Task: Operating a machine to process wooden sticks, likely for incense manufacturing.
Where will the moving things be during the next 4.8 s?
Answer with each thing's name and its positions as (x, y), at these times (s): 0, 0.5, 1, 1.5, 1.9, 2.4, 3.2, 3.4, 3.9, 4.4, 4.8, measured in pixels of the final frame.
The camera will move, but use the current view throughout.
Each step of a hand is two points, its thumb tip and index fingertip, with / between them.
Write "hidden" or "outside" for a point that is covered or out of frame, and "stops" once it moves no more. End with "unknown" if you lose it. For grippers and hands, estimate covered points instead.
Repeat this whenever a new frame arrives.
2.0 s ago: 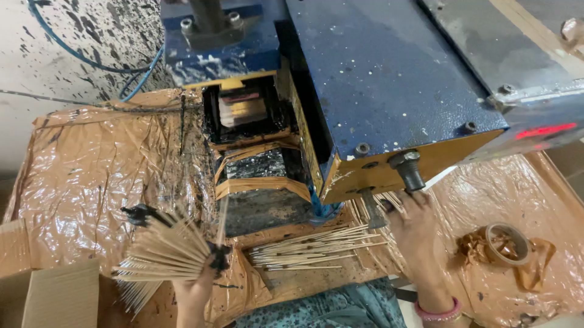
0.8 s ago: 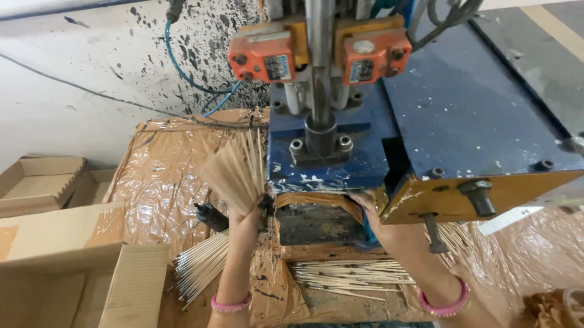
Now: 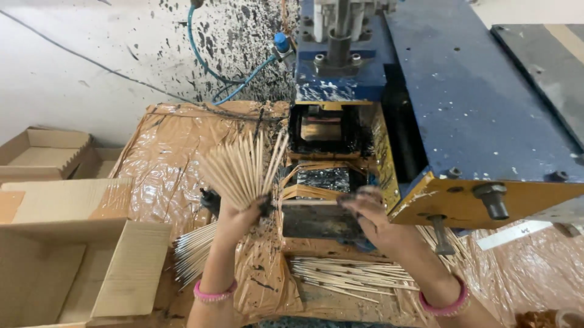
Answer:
fanned bundle of wooden sticks: (242, 173) (255, 151) (204, 211) (240, 181) (252, 144) (229, 191) (231, 151) (256, 148) (237, 174) (302, 247) (240, 149)
thin wooden stick: (310, 202) (316, 181) hidden hidden hidden hidden hidden hidden hidden hidden hidden
thin wooden stick: hidden hidden (238, 193) (306, 211) (318, 177) (343, 202) hidden hidden hidden hidden hidden
thin wooden stick: hidden hidden hidden hidden hidden hidden (298, 184) (316, 180) (323, 194) hidden hidden
thin wooden stick: hidden hidden hidden hidden hidden hidden hidden hidden hidden (347, 253) (305, 177)
left hand: (258, 204)/(264, 189) (274, 185)/(276, 175) (243, 231)/(246, 222) (254, 213)/(260, 204) (272, 177)/(274, 172) (253, 213)/(258, 212) (255, 188)/(256, 174) (274, 184)/(273, 177) (263, 199)/(266, 192) (290, 259)/(298, 256) (261, 180)/(263, 175)
right hand: (356, 209)/(351, 200) (362, 201)/(360, 195) (456, 234)/(458, 222) (354, 218)/(347, 208) (368, 195)/(353, 180) (414, 232)/(410, 223) (350, 195)/(337, 191) (359, 193)/(351, 183) (384, 213)/(378, 202) (383, 258)/(379, 239) (346, 189)/(341, 181)

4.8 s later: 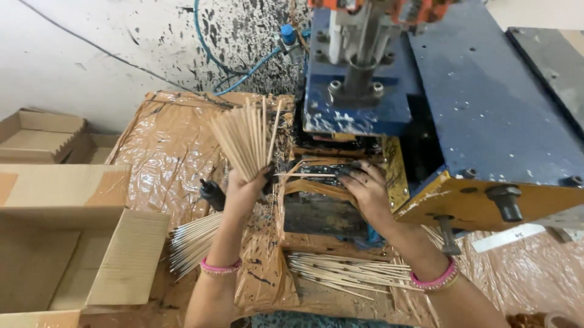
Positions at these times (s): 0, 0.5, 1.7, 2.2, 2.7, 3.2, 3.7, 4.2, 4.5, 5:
fanned bundle of wooden sticks: (245, 144) (259, 150) (255, 141) (244, 162) (314, 252) (253, 141) (245, 156) (308, 253) (238, 162) (264, 144)
thin wooden stick: (308, 175) (321, 178) hidden hidden hidden hidden hidden hidden hidden hidden
thin wooden stick: hidden hidden (313, 178) (323, 187) hidden hidden hidden hidden hidden hidden
thin wooden stick: hidden hidden hidden hidden (347, 253) (310, 177) (316, 181) hidden hidden hidden
thin wooden stick: hidden hidden hidden hidden hidden hidden hidden (349, 257) (311, 196) (321, 181)
left hand: (264, 176)/(267, 171) (278, 182)/(279, 176) (273, 176)/(275, 173) (265, 194)/(268, 190) (297, 259)/(308, 248) (271, 176)/(274, 170) (270, 183)/(267, 173) (292, 270)/(295, 265) (259, 193)/(260, 185) (284, 176)/(285, 170)
right hand: (349, 188)/(344, 180) (369, 198)/(362, 189) (359, 190)/(347, 181) (382, 210)/(373, 196) (383, 260)/(382, 245) (357, 187)/(345, 176) (370, 196)/(363, 189) (388, 269)/(383, 244) (364, 212)/(355, 199) (368, 195)/(361, 188)

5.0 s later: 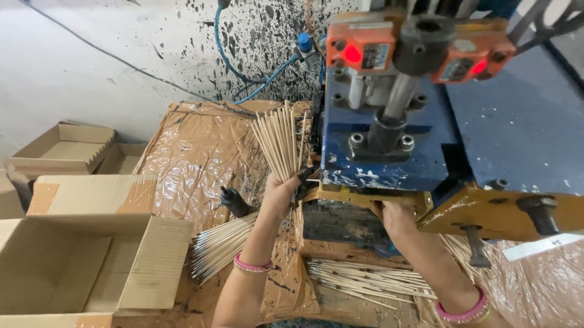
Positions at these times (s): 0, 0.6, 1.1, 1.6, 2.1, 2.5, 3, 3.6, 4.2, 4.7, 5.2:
fanned bundle of wooden sticks: (280, 146) (237, 234) (262, 146) (280, 144) (236, 220) (279, 180) (279, 144) (222, 215) (275, 139) (288, 146) (245, 225)
thin wooden stick: hidden (280, 222) (327, 183) hidden hidden hidden hidden hidden hidden hidden hidden
thin wooden stick: hidden hidden hidden hidden (279, 210) (341, 216) (337, 180) hidden hidden hidden hidden
thin wooden stick: hidden hidden hidden hidden hidden hidden hidden (255, 209) (334, 177) hidden hidden
left hand: (301, 178)/(301, 172) (269, 248)/(273, 244) (284, 180)/(286, 170) (299, 176)/(302, 173) (269, 236)/(273, 235) (291, 208)/(297, 200) (301, 179)/(300, 174) (255, 228)/(259, 222) (293, 176)/(292, 172) (308, 178)/(309, 177) (271, 242)/(272, 232)
right hand: (386, 199)/(380, 191) (466, 272)/(474, 251) (383, 209)/(371, 198) (389, 206)/(392, 190) (482, 263)/(491, 247) (392, 232)/(386, 218) (389, 193)/(383, 193) (500, 262)/(508, 247) (377, 194)/(373, 189) (401, 197)/(405, 185) (474, 258)/(487, 242)

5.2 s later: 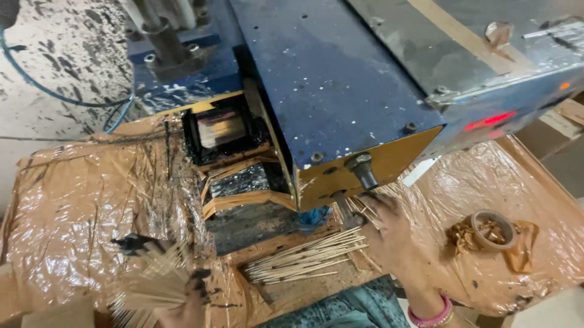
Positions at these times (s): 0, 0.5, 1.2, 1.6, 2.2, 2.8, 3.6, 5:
fanned bundle of wooden sticks: (153, 282) (136, 196) (173, 234) (206, 306) (142, 184) (128, 205) (151, 184) (141, 217)
thin wooden stick: hidden (220, 195) (244, 215) hidden hidden hidden hidden hidden
thin wooden stick: hidden hidden hidden (250, 254) (235, 182) (237, 188) (231, 185) hidden
thin wooden stick: hidden hidden hidden hidden hidden hidden (170, 167) (231, 215)
left hand: (193, 284)/(190, 273) (175, 215)/(178, 207) (205, 244)/(211, 238) (230, 292)/(235, 288) (180, 201)/(177, 197) (179, 213)/(176, 217) (190, 203)/(189, 205) (176, 239)/(177, 228)
right hand: (367, 212)/(370, 194) (269, 186)/(266, 178) (302, 207)/(289, 200) (321, 245)/(310, 225) (284, 172)/(272, 165) (285, 181)/(276, 174) (283, 193)/(270, 176) (286, 205)/(274, 186)

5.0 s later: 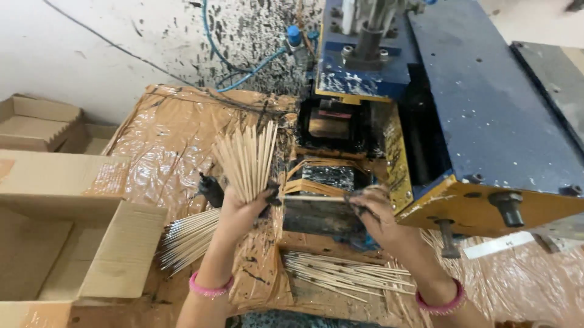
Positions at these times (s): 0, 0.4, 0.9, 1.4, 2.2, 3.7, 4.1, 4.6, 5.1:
fanned bundle of wooden sticks: (246, 164) (261, 141) (227, 209) (277, 223) (259, 147) (256, 146) (215, 221) (260, 180) (271, 137)
thin wooden stick: (315, 199) (321, 177) (364, 194) hidden hidden hidden hidden hidden hidden
thin wooden stick: hidden hidden hidden (337, 242) (321, 176) hidden hidden hidden hidden
thin wooden stick: hidden hidden hidden hidden hidden hidden (240, 191) (315, 218) (321, 179)
left hand: (263, 196)/(268, 187) (280, 172)/(282, 170) (258, 228)/(261, 216) (282, 242)/(287, 226) (279, 174)/(280, 175) (278, 171)/(278, 171) (248, 231)/(254, 230) (272, 205)/(278, 207) (288, 167)/(289, 168)
right hand: (363, 213)/(363, 192) (374, 204)/(362, 181) (437, 241)/(439, 230) (364, 250)/(362, 235) (369, 190)/(370, 185) (364, 201)/(364, 194) (449, 250)/(453, 232) (356, 239)/(350, 224) (371, 211)/(365, 196)

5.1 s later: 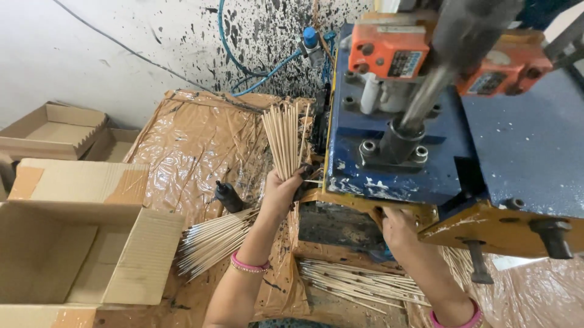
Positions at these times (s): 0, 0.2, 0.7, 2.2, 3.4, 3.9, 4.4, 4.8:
fanned bundle of wooden sticks: (283, 143) (285, 140) (258, 232) (245, 227) (268, 169) (287, 270) (272, 144) (280, 145)
thin wooden stick: hidden (303, 131) (309, 221) hidden hidden hidden hidden hidden
thin wooden stick: hidden hidden hidden (288, 219) (334, 178) hidden hidden hidden
thin wooden stick: hidden hidden hidden hidden hidden (327, 254) (327, 180) (337, 180)
left hand: (301, 174)/(302, 174) (302, 170)/(305, 171) (279, 249)/(283, 243) (271, 239)/(276, 237) (287, 190)/(293, 190) (288, 273)/(295, 267) (289, 176)/(293, 177) (299, 176)/(302, 175)
right hand: (389, 218)/(383, 201) (390, 217)/(386, 205) (460, 276)/(470, 255) (479, 272)/(490, 258) (392, 208)/(383, 195) (405, 267)/(409, 256) (372, 201)/(359, 185) (385, 202)/(384, 194)

